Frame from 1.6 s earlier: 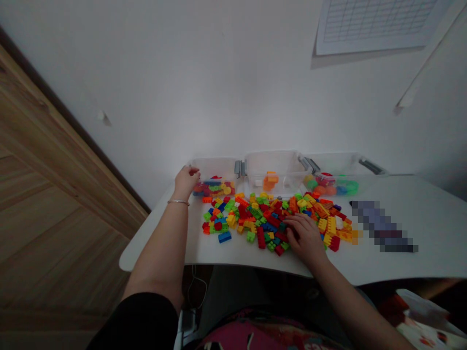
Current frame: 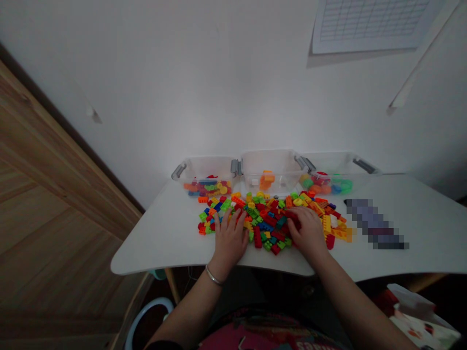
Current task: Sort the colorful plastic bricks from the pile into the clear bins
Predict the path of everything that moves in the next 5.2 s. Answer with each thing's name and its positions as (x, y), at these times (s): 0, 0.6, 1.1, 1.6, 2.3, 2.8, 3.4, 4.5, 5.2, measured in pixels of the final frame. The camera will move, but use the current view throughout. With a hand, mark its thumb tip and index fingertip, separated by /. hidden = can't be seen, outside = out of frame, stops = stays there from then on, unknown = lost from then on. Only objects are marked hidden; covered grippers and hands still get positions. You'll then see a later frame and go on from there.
round yellow piece: hidden (297, 203) (273, 211) (253, 220) (217, 173) hidden hidden hidden hidden
left hand: (246, 229)/(247, 214) (245, 229)/(246, 219) (247, 229)/(250, 216) (251, 221)/(246, 217) (215, 176)/(216, 171) (220, 178)/(220, 176) (251, 228)/(252, 217) (253, 231)/(253, 221) (252, 232)/(252, 215)
right hand: (290, 219)/(287, 211) (295, 203)/(300, 199) (273, 216)/(275, 208) (262, 231)/(260, 217) (269, 230)/(264, 218) (270, 230)/(266, 217) (271, 229)/(265, 220) (288, 205)/(296, 209) (269, 229)/(264, 223)

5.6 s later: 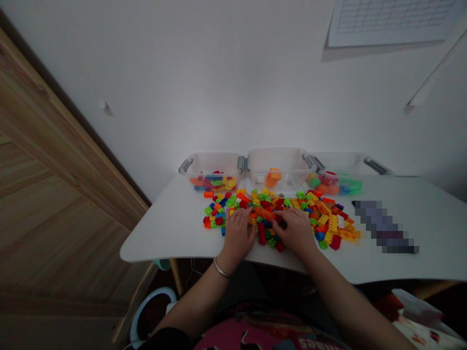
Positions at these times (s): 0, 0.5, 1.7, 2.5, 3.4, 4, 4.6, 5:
long thin orange brick: (266, 215) (261, 220) (199, 167) hidden (196, 181) stops
left hand: (253, 225)/(253, 208) (252, 223)/(253, 217) (202, 169)/(197, 164) (208, 171)/(208, 167) (253, 230)/(256, 215) (255, 230)/(257, 219) (254, 230)/(256, 220) (254, 229)/(254, 215)
right hand: (274, 220)/(274, 215) (273, 219)/(268, 212) (286, 225)/(282, 218) (286, 226)/(280, 219) (285, 226)/(279, 219) (270, 203)/(268, 196) (258, 207)/(253, 205) (259, 206)/(259, 201)

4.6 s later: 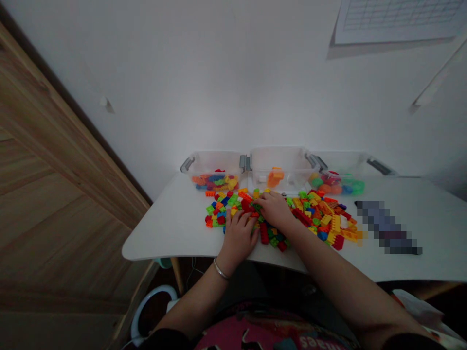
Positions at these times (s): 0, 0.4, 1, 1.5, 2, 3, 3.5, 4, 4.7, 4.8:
small lime green piece: hidden hidden (251, 213) (194, 163) hidden hidden hidden hidden hidden hidden
left hand: (257, 229)/(259, 219) (257, 228)/(257, 214) (248, 215)/(247, 214) (195, 166)/(192, 164) (205, 168)/(206, 168) (252, 207)/(257, 204) (257, 206)/(256, 203) (255, 203)/(252, 201) (262, 214)/(259, 210) (261, 212)/(258, 210)
right hand: (261, 206)/(255, 204) (262, 205)/(262, 200) (264, 222)/(261, 215) (289, 228)/(285, 221) stops

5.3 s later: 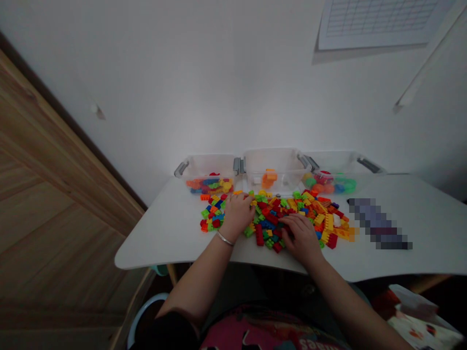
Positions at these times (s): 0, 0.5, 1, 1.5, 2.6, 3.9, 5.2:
small yellow piece: hidden hidden (246, 193) hidden (313, 179) hidden hidden
left hand: (253, 205)/(254, 200) (251, 204)/(254, 199) (250, 202)/(252, 198) (253, 203)/(252, 197) (234, 225)/(229, 209) (230, 223)/(224, 210) (231, 223)/(226, 212)
right hand: (284, 228)/(279, 222) (284, 229)/(278, 222) (283, 229)/(278, 222) (283, 229)/(278, 222) (305, 182)/(311, 174) (329, 162)/(328, 159) (260, 206)/(263, 204)

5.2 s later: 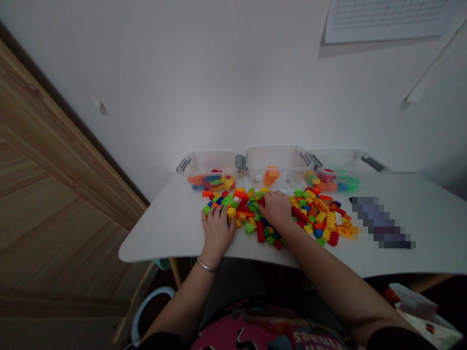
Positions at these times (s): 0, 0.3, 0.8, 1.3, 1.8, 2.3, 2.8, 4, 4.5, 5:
round red piece: hidden (268, 197) (331, 160) hidden hidden hidden hidden hidden hidden hidden
large orange block: (271, 176) (271, 176) (271, 176) (271, 176) (271, 176) (269, 177) (276, 178) (280, 180) stops
red rectangular brick: hidden hidden hidden hidden hidden hidden hidden hidden (297, 212) (302, 184)
right hand: (262, 202)/(264, 201) (267, 196)/(268, 191) (330, 162)/(339, 154) (326, 169)/(327, 173) (329, 163)/(331, 157) (273, 166)/(272, 164) (273, 158)/(284, 166) (297, 213)/(301, 210) (298, 216)/(305, 219) (306, 191)/(308, 189)

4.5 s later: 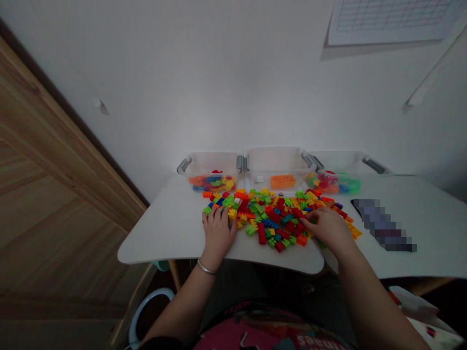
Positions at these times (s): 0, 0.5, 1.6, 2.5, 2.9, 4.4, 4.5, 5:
red rectangular brick: (299, 214) (306, 186) (268, 183) (268, 183) (268, 183) (268, 183) hidden hidden
red brick: hidden hidden hidden hidden (279, 217) (272, 175) (267, 181) (267, 181)
right hand: (300, 218)/(307, 221) (309, 193)/(311, 191) (276, 165)/(276, 168) (282, 197)/(281, 195) (276, 219)/(281, 216) (281, 167)/(281, 170) (281, 166)/(281, 172) (285, 164)/(283, 163)

